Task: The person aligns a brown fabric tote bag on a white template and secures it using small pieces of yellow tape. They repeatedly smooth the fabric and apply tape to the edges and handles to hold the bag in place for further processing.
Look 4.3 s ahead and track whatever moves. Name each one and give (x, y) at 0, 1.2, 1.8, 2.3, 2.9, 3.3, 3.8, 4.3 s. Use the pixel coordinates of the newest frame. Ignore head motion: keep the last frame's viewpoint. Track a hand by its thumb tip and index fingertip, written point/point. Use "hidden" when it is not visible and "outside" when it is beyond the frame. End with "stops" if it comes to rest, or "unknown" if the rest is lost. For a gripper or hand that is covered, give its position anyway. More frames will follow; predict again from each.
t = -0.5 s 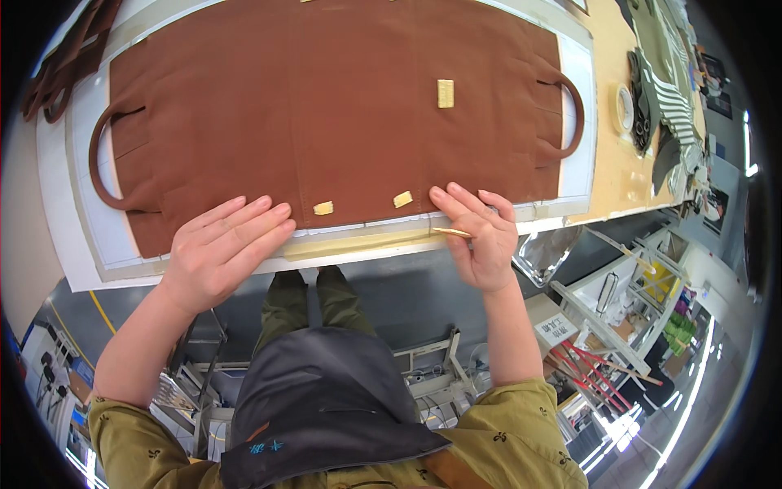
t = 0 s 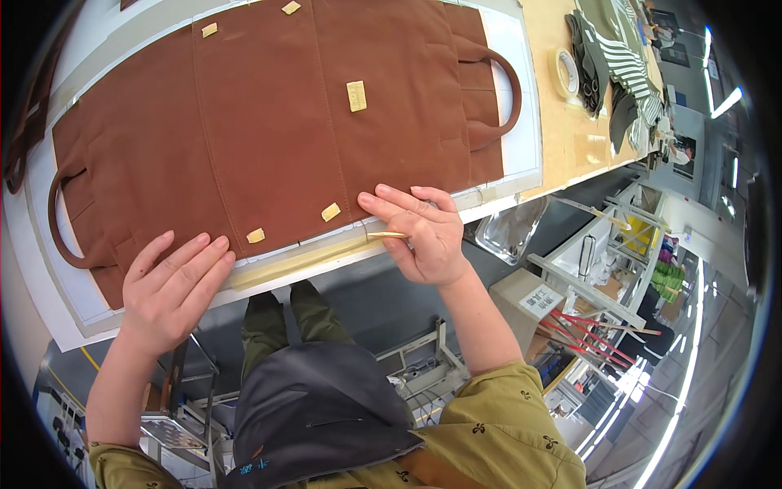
yellow tailor's chalk: (387, 235) (399, 231) (327, 247) (325, 249) (322, 247) (327, 250) (329, 249) (359, 213)
left hand: (207, 274)/(221, 258) (242, 302)/(252, 234) (245, 303)/(257, 234) unknown
right hand: (383, 232)/(384, 225) (390, 227)/(392, 216) (316, 252)/(327, 229) (316, 253)/(324, 232) (313, 250)/(322, 231) (316, 254)/(328, 237) (321, 253)/(332, 232) (348, 218)/(346, 201)

